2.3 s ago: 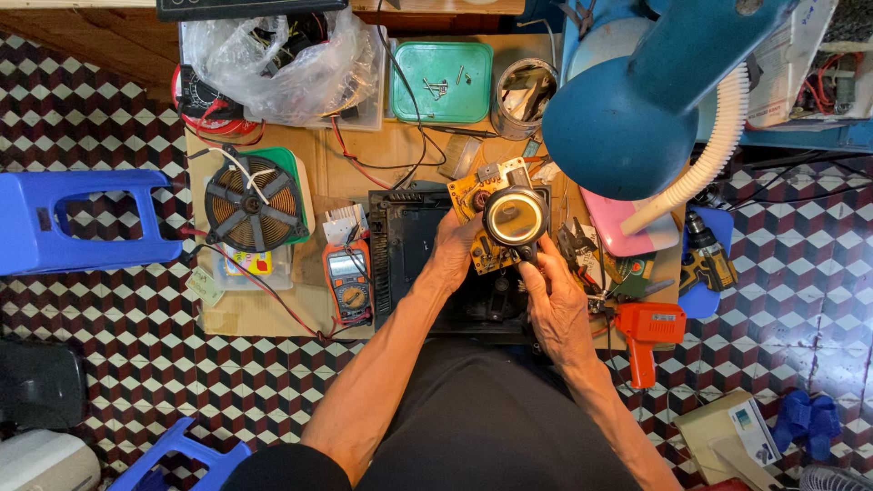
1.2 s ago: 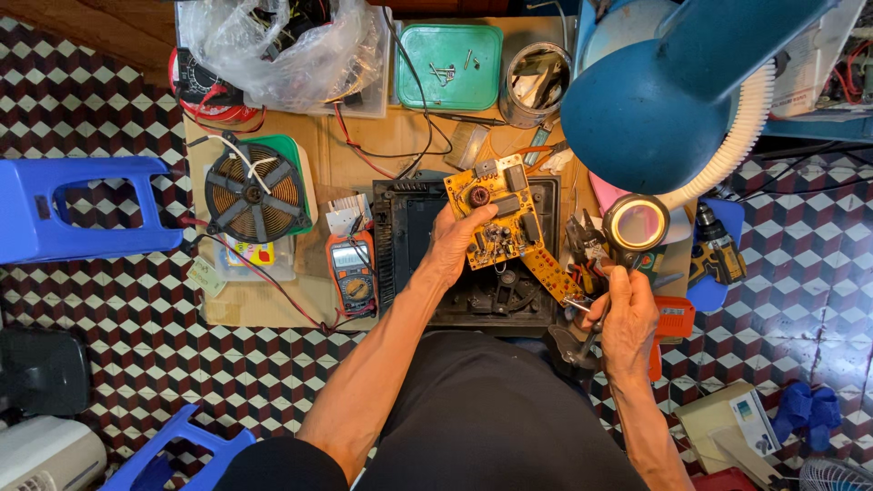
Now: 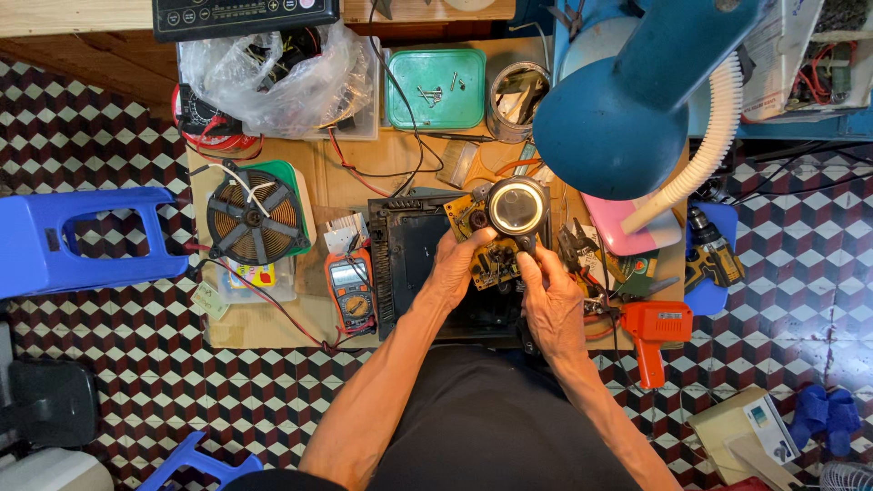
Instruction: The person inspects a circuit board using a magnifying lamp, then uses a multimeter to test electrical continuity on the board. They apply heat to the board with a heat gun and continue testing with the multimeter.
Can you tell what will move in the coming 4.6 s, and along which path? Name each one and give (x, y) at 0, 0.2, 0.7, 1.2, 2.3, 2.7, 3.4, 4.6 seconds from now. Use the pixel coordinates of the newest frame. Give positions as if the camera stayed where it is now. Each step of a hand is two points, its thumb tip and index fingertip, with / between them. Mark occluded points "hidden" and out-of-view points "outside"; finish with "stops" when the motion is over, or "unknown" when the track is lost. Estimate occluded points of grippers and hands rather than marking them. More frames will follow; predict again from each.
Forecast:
ring-lit magnifier with stand: (516, 207) (517, 207) (519, 205) (521, 203) (514, 198) (558, 215) (612, 249) (601, 247)
left hand: (491, 232)/(489, 216) (490, 231)/(491, 216) (493, 231)/(493, 215) (494, 230)/(492, 215) (492, 230)/(493, 216) (489, 233)/(489, 218) (499, 248)/(493, 232) (477, 240)/(483, 227)
right hand: (523, 257)/(520, 251) (523, 260)/(522, 244) (524, 256)/(522, 242) (526, 256)/(524, 240) (519, 249)/(518, 235) (554, 265)/(543, 273) (577, 287)/(572, 289) (567, 274)/(552, 280)

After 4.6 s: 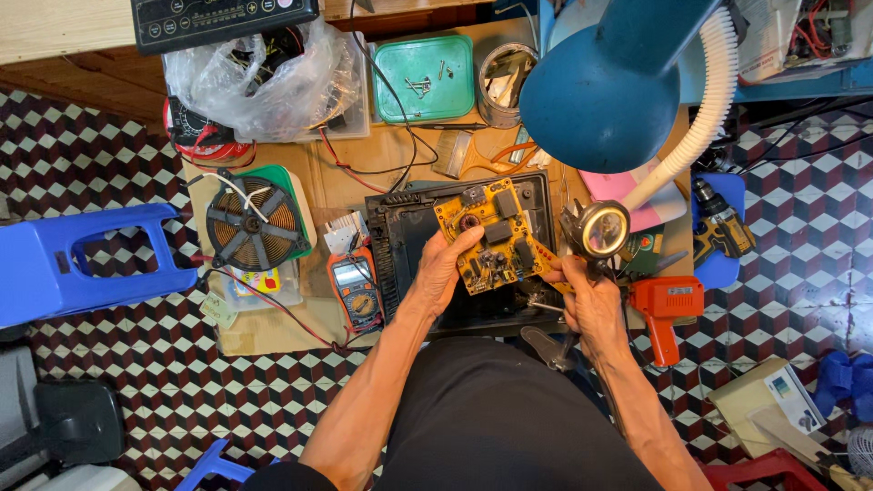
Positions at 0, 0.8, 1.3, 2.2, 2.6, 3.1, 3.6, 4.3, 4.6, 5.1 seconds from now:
green and yellow main circuit board: (488, 235) (500, 238) (487, 237) (472, 248) (472, 243) (509, 223) (523, 222) (515, 204) (506, 211) (502, 196)
ring-lit magnifier with stand: (603, 229) (587, 242) (487, 304) (591, 318) (580, 287) (618, 231) (622, 193) (597, 186) (587, 183) (643, 184)
narrow yellow control board: (548, 266) (538, 256) (531, 249) (538, 264) (522, 248) (531, 269) hidden hidden hidden (533, 235)
left hand: (476, 230)/(481, 218) (468, 230)/(446, 214) (454, 235)/(470, 229) (426, 230)/(455, 224) (429, 225)/(456, 219) (471, 206)/(472, 207) (493, 196)/(479, 189) (511, 190)/(494, 146) (493, 217)/(483, 170) (499, 216)/(479, 204)
right hand: (570, 259)/(555, 266) (529, 267)/(543, 251) (506, 310)/(509, 267) (572, 332)/(556, 329) (550, 310)/(545, 310) (542, 261)/(552, 232) (577, 222)/(565, 237) (573, 196)/(568, 220) (561, 201)/(557, 224) (573, 204)/(574, 225)

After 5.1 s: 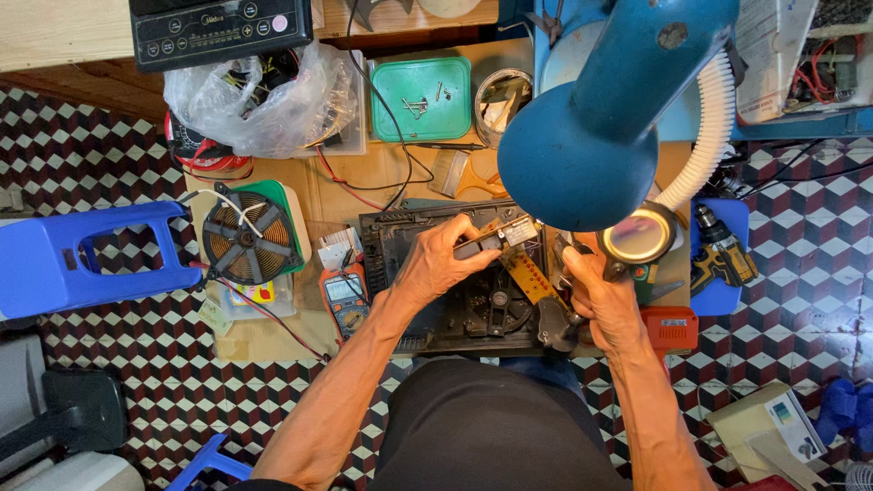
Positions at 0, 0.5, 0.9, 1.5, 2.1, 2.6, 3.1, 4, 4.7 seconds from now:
green and yellow main circuit board: (496, 236) (497, 233) (504, 233) (505, 236) (484, 246) stops
ring-lit magnifier with stand: (637, 235) (596, 263) (586, 260) (590, 248) (514, 247) stops
narrow yellow control board: (527, 276) (535, 305) stops
right hand: (566, 249)/(567, 268) (564, 299)/(565, 303) (586, 301)/(571, 316) (586, 289)/(578, 280) (527, 291)/(531, 274) (534, 291)/(534, 273) (536, 293)/(535, 275) (532, 290)/(530, 273) (529, 290)/(530, 271)

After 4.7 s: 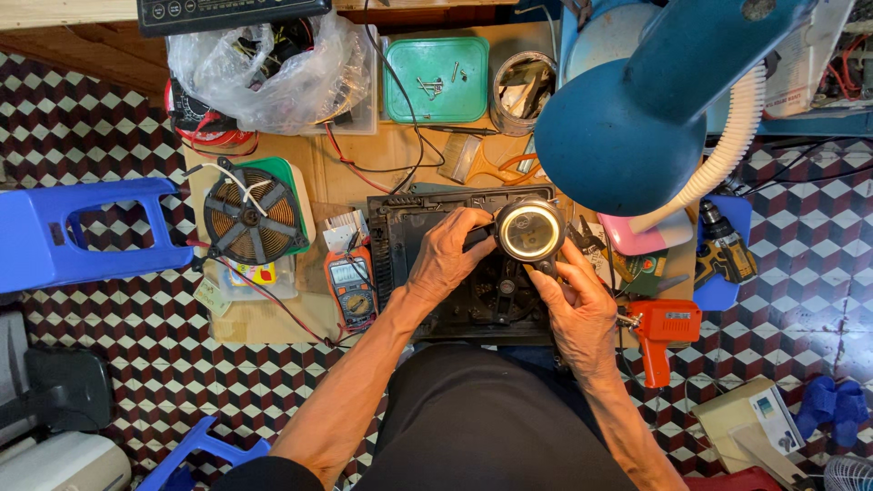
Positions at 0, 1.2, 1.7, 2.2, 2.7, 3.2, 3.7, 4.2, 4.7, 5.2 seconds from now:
green and yellow main circuit board: (488, 232) (489, 232) (476, 253) (492, 257) (490, 263) (485, 243) (467, 257) (463, 255) (424, 267) (424, 267)
ring-lit magnifier with stand: (528, 230) outside outside hidden hidden hidden hidden hidden hidden hidden
left hand: (496, 241)/(488, 221) (477, 233)/(462, 236) (464, 260)/(451, 262) (488, 270)/(467, 263) (484, 296)/(480, 275) (477, 303)/(453, 285) (486, 279)/(487, 275) (479, 271)/(484, 268) (339, 324)/(334, 319) (354, 340)/(345, 328)
right hand: (536, 276)/(537, 258) outside outside unknown

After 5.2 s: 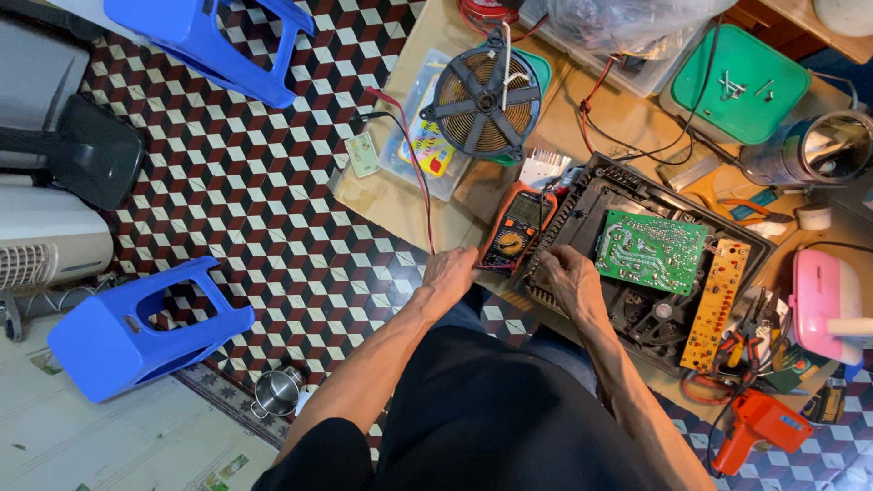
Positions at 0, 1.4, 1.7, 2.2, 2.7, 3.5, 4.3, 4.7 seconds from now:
orange multimeter: (517, 229) (513, 219) (515, 212) (526, 192) (529, 202) (513, 197) (542, 204) (542, 204)
red multimeter probe: (381, 95) (381, 95) (381, 95) (381, 95) (381, 95) (381, 95) (410, 174) (510, 182)
black multimeter probe: (366, 117) (366, 117) (366, 117) (366, 117) (366, 117) (366, 117) (373, 147) (481, 187)
left hand: (475, 274)/(472, 258) (483, 264)/(475, 236) (488, 259)/(475, 243) (495, 238)/(480, 222) (519, 219)/(510, 216) (496, 213)/(486, 214) (422, 214)/(422, 212) (497, 320)/(507, 298)
right hand: (547, 252)/(549, 252) (545, 242)/(538, 254) (573, 199)/(565, 210) (550, 253)/(549, 250) (542, 285)/(539, 283) (564, 294)/(559, 297) (480, 229)/(476, 234) (522, 224)/(501, 242)

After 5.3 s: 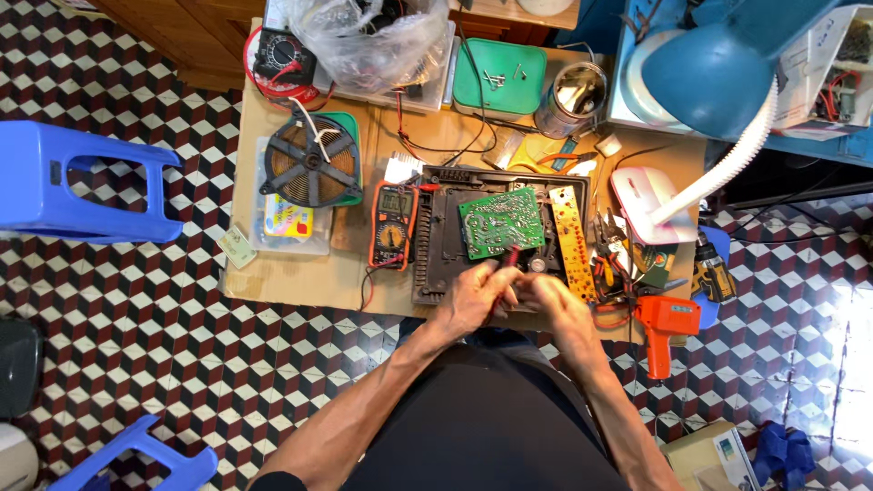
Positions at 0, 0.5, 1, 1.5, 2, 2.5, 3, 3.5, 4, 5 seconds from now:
green and yellow main circuit board: (502, 224) (502, 224) (502, 224) (568, 210) (466, 228) (489, 244) (542, 290) (537, 286) (503, 222) (515, 211)
red multimeter probe: (513, 259) (598, 254) (567, 235) (631, 247) (584, 209) (576, 176) (583, 189) (591, 205) (601, 225) (575, 258)
black multimeter probe: (499, 280) (465, 244) (463, 227) (510, 206) (429, 241) (446, 250) (490, 274) (485, 273) (453, 228) (471, 217)
open metal tin can: (572, 100) (572, 100) (572, 100) (572, 100) (572, 100) (584, 100) (536, 152) (492, 225) hidden hidden
left hand: (513, 273)/(519, 283) (476, 250)/(478, 264) (473, 241)/(467, 247) (523, 217)/(518, 212) (441, 250)/(438, 258) (460, 267)/(457, 268) (505, 299)/(504, 286) (504, 290)/(501, 285) (464, 232)/(462, 242) (476, 226)/(468, 214)
right hand: (536, 292)/(522, 292) (587, 259)/(580, 255) (546, 242)/(551, 253) (599, 246)/(598, 245) (583, 161)/(565, 190) (598, 111)/(592, 121) (559, 169)/(556, 175) (518, 220)/(532, 226) (593, 204)/(585, 222) (567, 246)/(561, 235)

